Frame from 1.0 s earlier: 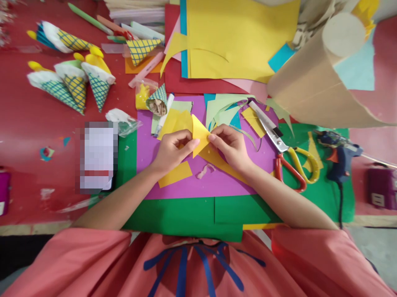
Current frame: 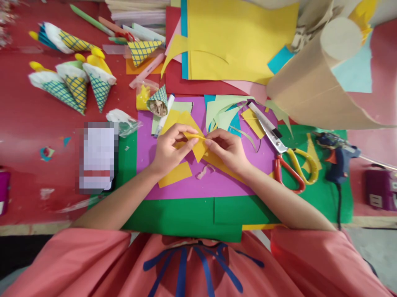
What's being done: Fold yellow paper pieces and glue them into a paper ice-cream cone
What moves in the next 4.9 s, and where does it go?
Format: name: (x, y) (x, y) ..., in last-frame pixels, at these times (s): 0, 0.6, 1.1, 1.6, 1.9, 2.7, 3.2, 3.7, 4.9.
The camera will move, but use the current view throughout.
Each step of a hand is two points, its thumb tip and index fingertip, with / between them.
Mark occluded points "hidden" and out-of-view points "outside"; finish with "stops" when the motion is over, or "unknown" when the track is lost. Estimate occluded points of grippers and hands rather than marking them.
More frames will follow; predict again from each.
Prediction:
small folded yellow paper triangle: (198, 144) (198, 142) (200, 144) (202, 138) (204, 147) (203, 138) (204, 138) (205, 111) (205, 111)
yellow paper square: (179, 121) (179, 121) (179, 121) (179, 121) (179, 121) (179, 121) (179, 121) (188, 132) (198, 140)
left hand: (199, 140)/(194, 134) (202, 143)/(194, 120) (204, 147)/(202, 138) (193, 135)/(199, 136) (201, 142)/(196, 146) (203, 146)/(192, 152) (203, 145)/(190, 153) (198, 143)/(194, 123) (189, 126)/(182, 134)
right hand: (205, 141)/(205, 145) (208, 137)/(210, 144) (207, 140)/(213, 151) (207, 139)/(207, 145) (202, 146)/(206, 151) (205, 139)/(211, 145) (207, 139)/(209, 146) (233, 124)/(234, 105) (208, 140)/(210, 125)

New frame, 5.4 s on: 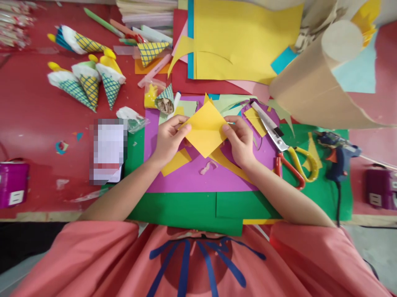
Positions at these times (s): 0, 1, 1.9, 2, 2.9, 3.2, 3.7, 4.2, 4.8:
yellow paper square: (207, 129) (207, 145) (208, 139) (208, 139) (201, 144) (202, 144) (203, 157) (205, 153) (202, 151)
left hand: (190, 125)/(190, 125) (197, 143)/(188, 121) (194, 152)/(196, 142) (194, 151)/(196, 145) (205, 154)/(191, 122) (208, 158)/(203, 142) (207, 158)/(205, 157) (207, 154)/(203, 153) (205, 152)/(200, 150)
right hand: (224, 126)/(221, 124) (219, 157)/(217, 152) (230, 143)/(229, 141) (230, 144)/(229, 142) (216, 154)/(213, 150) (217, 154)/(212, 153) (214, 155)/(213, 149) (215, 151)/(215, 151) (216, 151)/(213, 153)

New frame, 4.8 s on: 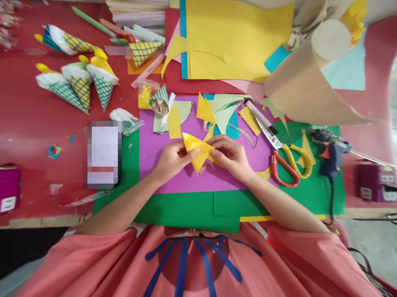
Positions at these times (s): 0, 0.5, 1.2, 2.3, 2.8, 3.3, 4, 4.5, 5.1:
left hand: (201, 152)/(197, 150) (201, 151)/(197, 149) (199, 151)/(195, 149) (201, 152)/(196, 149) (201, 152)/(196, 149) (196, 145)/(189, 152) (194, 145)/(186, 151) (190, 143)/(185, 148) (188, 142)/(182, 147)

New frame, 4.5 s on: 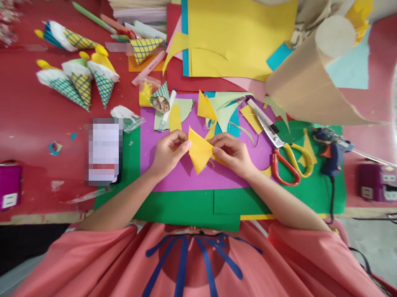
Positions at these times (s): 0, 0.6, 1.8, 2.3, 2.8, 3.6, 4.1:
yellow paper square: (200, 150) (198, 151) (198, 152) (197, 153) (196, 153) (203, 139) (204, 138)
left hand: (191, 141)/(187, 145) (189, 139)/(184, 145) (189, 135)/(184, 140) (187, 134)/(182, 138) (185, 133)/(181, 138) (199, 144)/(191, 151) (198, 144)/(187, 157)
right hand: (212, 149)/(213, 153) (212, 150)/(212, 155) (211, 152)/(211, 156) (211, 153)/(210, 156) (210, 153)/(210, 156) (218, 141)/(219, 150) (218, 141)/(219, 149)

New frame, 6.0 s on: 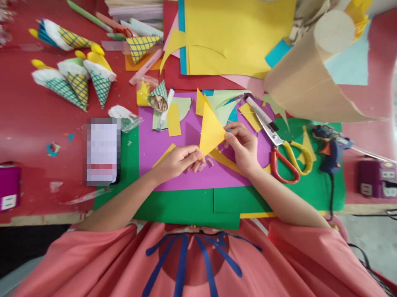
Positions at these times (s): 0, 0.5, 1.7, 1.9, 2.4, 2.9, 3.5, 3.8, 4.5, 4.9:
yellow paper square: (211, 131) (213, 131) (212, 130) (209, 136) (205, 141) (204, 141) (204, 141) (203, 141) (202, 145) (197, 144)
left hand: (203, 153)/(199, 165) (205, 157)/(200, 166) (189, 154)/(184, 168) (186, 148)/(194, 163) (202, 155)/(203, 162) (201, 157)/(198, 163) (201, 159)/(202, 168) (201, 160)/(201, 168) (206, 159)/(201, 148) (190, 140)/(188, 143)
right hand: (225, 132)/(227, 144) (228, 130)/(228, 142) (228, 131)/(229, 142) (224, 135)/(226, 145) (214, 149)/(207, 148) (207, 154)/(205, 155) (207, 157)/(204, 156) (206, 159)/(204, 159) (226, 135)/(226, 151) (211, 148)/(207, 146)

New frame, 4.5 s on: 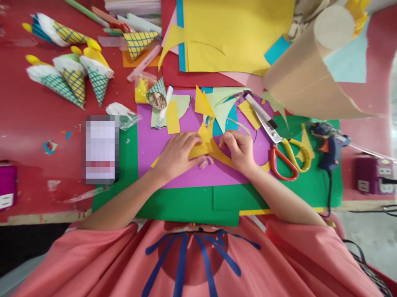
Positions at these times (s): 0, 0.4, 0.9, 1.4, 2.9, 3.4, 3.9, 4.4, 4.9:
yellow paper square: (202, 143) (197, 142) (195, 129) (190, 139) (203, 133) (201, 135) (203, 140) (203, 143) (203, 143)
left hand: (205, 156)/(200, 146) (189, 137)/(187, 140) (176, 128)/(172, 133) (171, 128)/(169, 137) (198, 149)/(195, 137) (197, 147)/(193, 144) (196, 144)/(189, 118) (194, 143)/(194, 132) (194, 141)/(194, 134)
right hand: (225, 132)/(225, 149) (210, 145)/(206, 143) (217, 138)/(212, 136) (214, 146)/(209, 141) (221, 144)/(217, 136) (214, 148)/(215, 144) (211, 143)/(216, 143) (213, 139)/(211, 135) (214, 138)/(211, 136)

